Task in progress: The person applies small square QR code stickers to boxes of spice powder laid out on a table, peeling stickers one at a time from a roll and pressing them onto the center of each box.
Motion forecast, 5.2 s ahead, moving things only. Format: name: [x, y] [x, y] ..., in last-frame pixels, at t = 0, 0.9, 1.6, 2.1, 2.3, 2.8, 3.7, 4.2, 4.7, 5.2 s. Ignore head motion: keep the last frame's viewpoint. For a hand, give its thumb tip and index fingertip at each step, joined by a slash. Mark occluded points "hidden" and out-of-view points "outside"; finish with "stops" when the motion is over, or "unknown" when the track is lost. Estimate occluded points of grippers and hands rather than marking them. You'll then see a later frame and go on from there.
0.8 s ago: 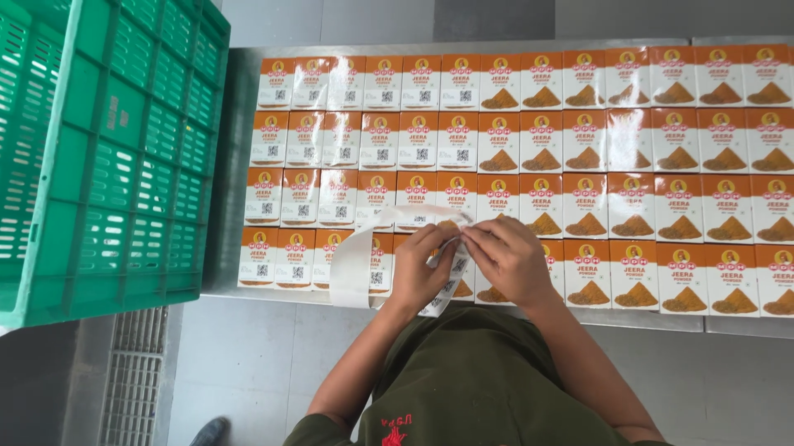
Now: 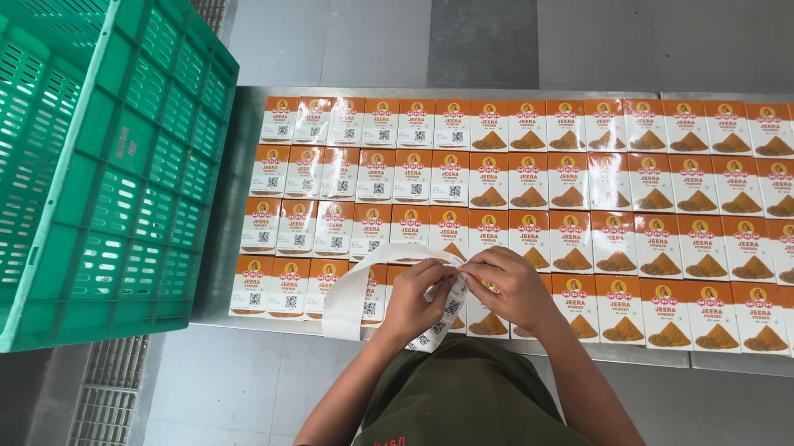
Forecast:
white sticker backing strip: [370, 270] [375, 274] [366, 255] [349, 288] [353, 314] [358, 314] [355, 307] [356, 305] [345, 300] [365, 315]
small QR code sticker: [460, 269] [472, 256] [534, 222] [508, 251] [490, 264] [462, 279] [453, 262] [451, 267] [451, 265] [448, 258]
left hand: [448, 282]/[455, 272] [451, 280]/[450, 269] [421, 263]/[418, 251] [403, 269]/[407, 258] [440, 285]/[447, 271] [458, 273]/[462, 278] [442, 267]/[439, 268] [442, 270]/[439, 271] [437, 268]/[434, 267] [428, 261]/[424, 262]
right hand: [465, 278]/[464, 271] [487, 250]/[490, 246] [552, 224]/[555, 221] [527, 249]/[527, 245] [497, 265]/[499, 260] [470, 287]/[473, 280] [481, 267]/[468, 265] [476, 268]/[461, 268] [475, 270]/[470, 268] [464, 261]/[467, 260]

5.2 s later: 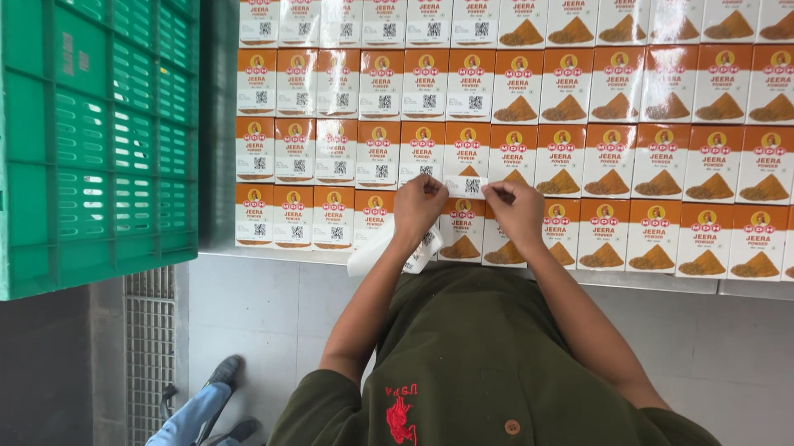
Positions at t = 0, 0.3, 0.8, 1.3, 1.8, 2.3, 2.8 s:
small QR code sticker: [465, 186] [464, 176] stops
left hand: [444, 190]/[439, 191] [444, 180]/[439, 182] [443, 177]/[438, 180] stops
right hand: [484, 189]/[487, 188] [481, 178]/[485, 180] [480, 175]/[484, 178] [478, 174]/[483, 177] [478, 173]/[484, 178] [476, 175]/[488, 174] [450, 200]/[465, 164]

